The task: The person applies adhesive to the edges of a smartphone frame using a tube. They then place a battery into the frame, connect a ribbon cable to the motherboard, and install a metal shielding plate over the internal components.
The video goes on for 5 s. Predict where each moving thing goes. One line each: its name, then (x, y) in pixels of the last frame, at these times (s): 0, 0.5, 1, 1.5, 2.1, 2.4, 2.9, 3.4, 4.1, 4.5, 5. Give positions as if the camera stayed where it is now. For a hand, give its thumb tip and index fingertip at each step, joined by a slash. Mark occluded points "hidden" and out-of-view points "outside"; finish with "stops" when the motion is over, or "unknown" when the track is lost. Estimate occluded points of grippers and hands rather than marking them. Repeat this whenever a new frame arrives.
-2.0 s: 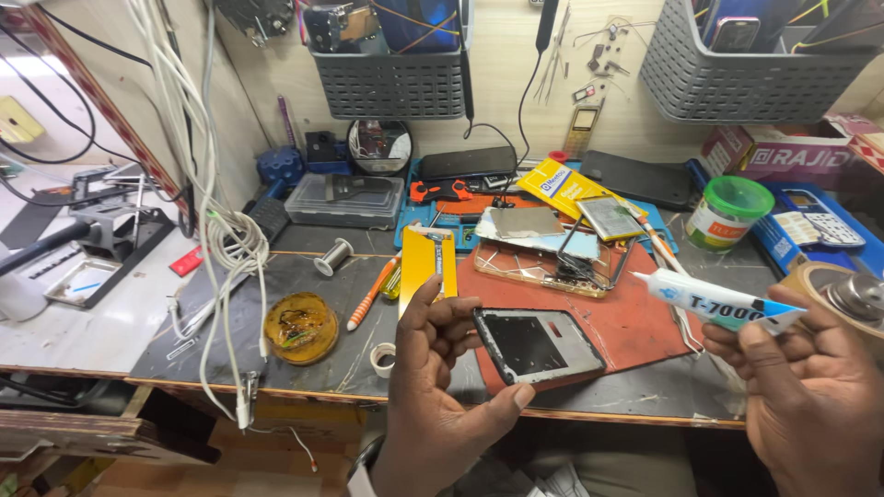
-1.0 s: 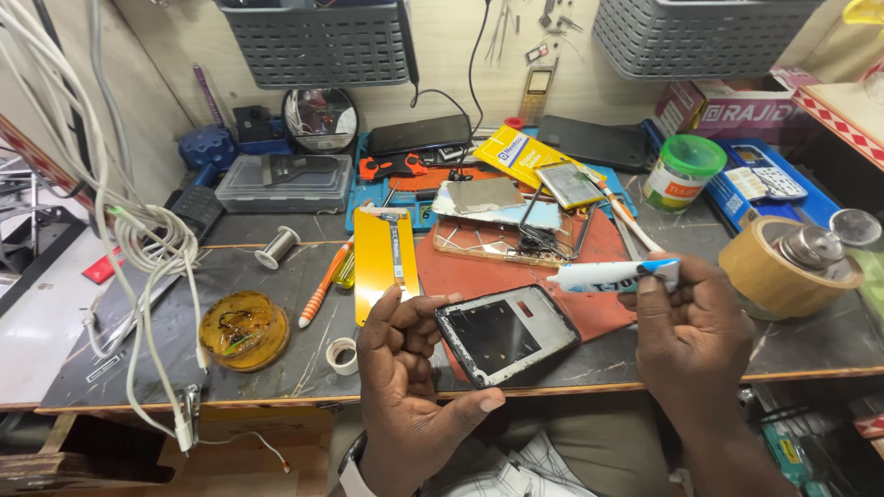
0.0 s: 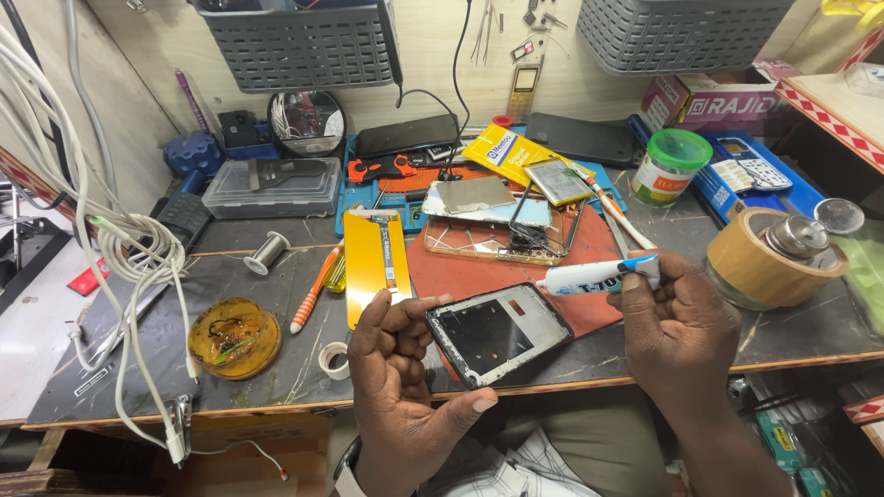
white and blue T-7000 glue tube: (599, 276) (605, 279) (611, 283) (620, 288) (627, 293) (621, 290) (613, 285) (607, 282) (602, 284) (613, 288) (629, 298)
right hand: (631, 275)/(637, 256) (639, 277)/(643, 258) (644, 280)/(648, 261) (656, 284)/(660, 266) (663, 285)/(668, 267) (659, 284)/(662, 268) (649, 282)/(651, 263) (642, 280)/(644, 264) (637, 281)/(638, 266) (650, 285)/(650, 265) (666, 296)/(670, 276)

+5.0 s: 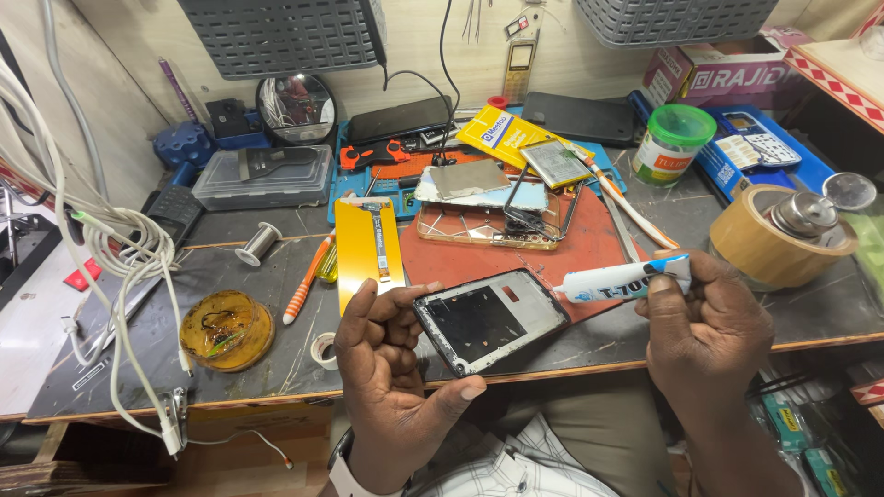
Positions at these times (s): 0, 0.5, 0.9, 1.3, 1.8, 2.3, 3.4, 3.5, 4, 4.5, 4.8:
white and blue T-7000 glue tube: (624, 280) (624, 285) (630, 287) (633, 292) (642, 298) (650, 304) (646, 305) (648, 308) (648, 308) (649, 303) (674, 269)
left hand: (476, 387)/(372, 282) (474, 387)/(371, 283) (477, 388)/(372, 282) (476, 388)/(372, 281) (477, 387)/(373, 281) (475, 389)/(371, 283) (472, 391)/(368, 284) (474, 390)/(367, 285) (472, 391)/(369, 285) (476, 391)/(370, 282) (431, 331)/(379, 251)
right hand: (662, 277)/(666, 257) (660, 280)/(664, 260) (669, 283)/(671, 259) (673, 287)/(676, 267) (684, 293)/(686, 273) (693, 298)/(695, 286) (690, 300)/(689, 286) (692, 300)/(691, 289) (691, 302)/(689, 291) (695, 302)/(695, 291) (722, 302)/(711, 292)

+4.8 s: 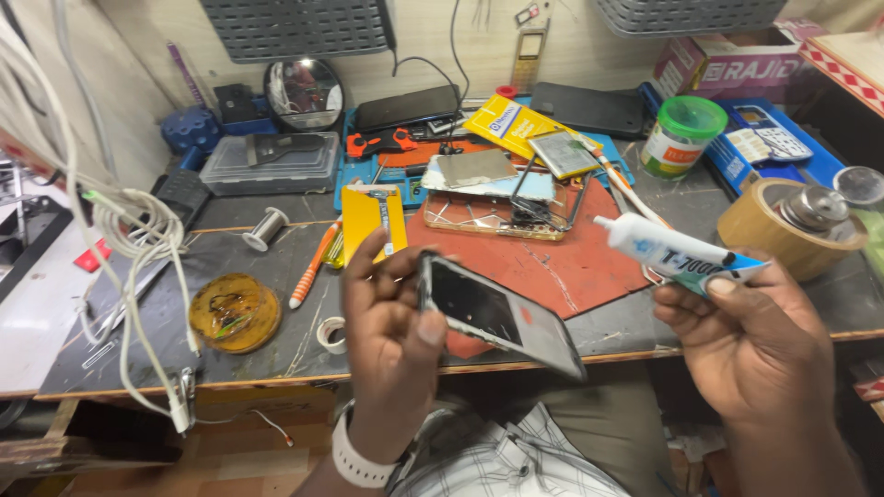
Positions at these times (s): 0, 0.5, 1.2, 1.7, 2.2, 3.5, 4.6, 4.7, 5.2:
black and silver smartphone frame: (500, 316) (483, 353) (494, 346) (495, 347) (497, 348) (497, 351) (496, 358) stops
white and blue T-7000 glue tube: (680, 254) (628, 371) (533, 393) (538, 388) (541, 387) (555, 350) (557, 329) (559, 327) (560, 319)
left hand: (434, 312)/(381, 232) (455, 242)/(528, 274) (467, 238)/(541, 278) (469, 236)/(544, 281) (468, 240)/(544, 281) (467, 238)/(544, 280) (468, 243)/(530, 260) stops
right hand: (727, 287)/(716, 276) (672, 367)/(680, 330) (575, 395)/(576, 359) (581, 389)/(584, 353) (587, 385)/(588, 353) (600, 369)/(604, 332) (606, 334)/(613, 304) (605, 332)/(614, 303) (608, 323)/(615, 297)

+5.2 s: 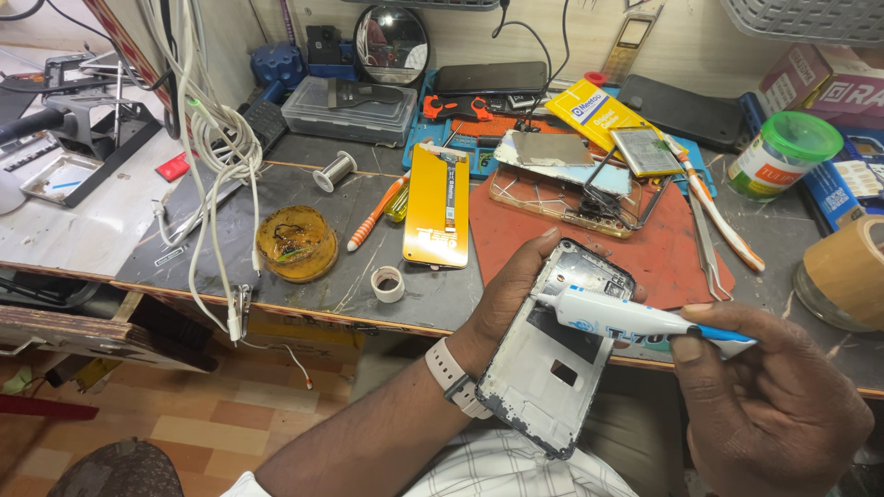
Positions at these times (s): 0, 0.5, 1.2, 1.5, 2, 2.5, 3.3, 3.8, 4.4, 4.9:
white and blue T-7000 glue tube: (639, 320) (646, 313) (651, 307) (654, 305) (657, 297) (660, 292) (664, 288) (666, 285) (664, 289) (667, 282)
left hand: (554, 228)/(610, 257) (551, 229)/(612, 265) (552, 229)/(611, 263) (551, 231)/(612, 257) (547, 228)/(615, 257) (548, 229)/(619, 257) (553, 232)/(637, 272) (548, 232)/(640, 276) (551, 231)/(636, 274) (550, 229)/(644, 276)
right hand: (695, 335)/(708, 310) (700, 329)/(715, 301) (700, 327)/(717, 297) (700, 322)/(718, 295) (700, 317)/(717, 292) (706, 310)/(724, 277) (705, 303)/(724, 274) stops

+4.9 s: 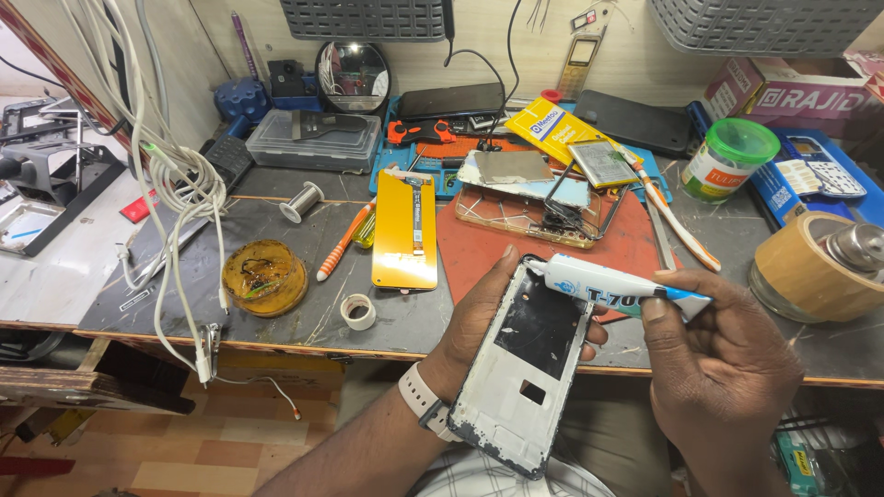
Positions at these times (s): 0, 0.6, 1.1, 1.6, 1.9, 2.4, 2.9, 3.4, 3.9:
white and blue T-7000 glue tube: (617, 287) (620, 286) (613, 302) (604, 325) (603, 333) (598, 345) (596, 355) (588, 366) (581, 383)
left hand: (509, 244)/(600, 283) (507, 243)/(599, 283) (505, 248)/(572, 267) (505, 249)/(566, 266) (508, 247)/(573, 273) (505, 241)/(579, 283) (503, 239)/(581, 286) stops
right hand: (657, 302)/(668, 276) (657, 303)/(671, 275) (654, 319)/(665, 288) (651, 341)/(664, 313) (649, 345)/(661, 317) (644, 355)/(652, 330) (644, 371)/(653, 338) (635, 389)/(643, 352) (627, 399)/(634, 363)

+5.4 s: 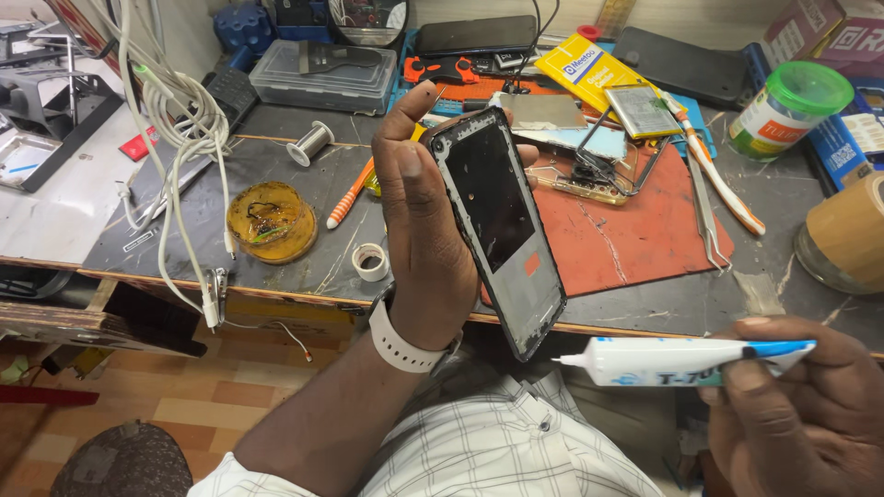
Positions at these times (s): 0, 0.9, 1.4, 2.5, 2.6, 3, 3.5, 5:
black and silver smartphone frame: (497, 232) (496, 230) (496, 232) (495, 233) (495, 235) (549, 305) (562, 317) (561, 316)
white and blue T-7000 glue tube: (684, 362) (661, 356) (670, 343) (683, 318) (683, 318) (737, 252) (670, 231) (665, 234)
left hand: (406, 154)/(441, 103) (407, 166)/(437, 108) (407, 169)/(434, 111) (402, 171)/(434, 113) (403, 173)/(433, 116) (478, 191)/(534, 177) (505, 201)/(555, 187) (504, 200)/(554, 188)
right hand: (745, 362)/(757, 333) (723, 364)/(729, 329) (724, 352)/(736, 327) (730, 329)/(744, 308) (732, 326)/(744, 306) (780, 290)/(799, 257) (717, 248)/(730, 218) (715, 251)/(723, 225)

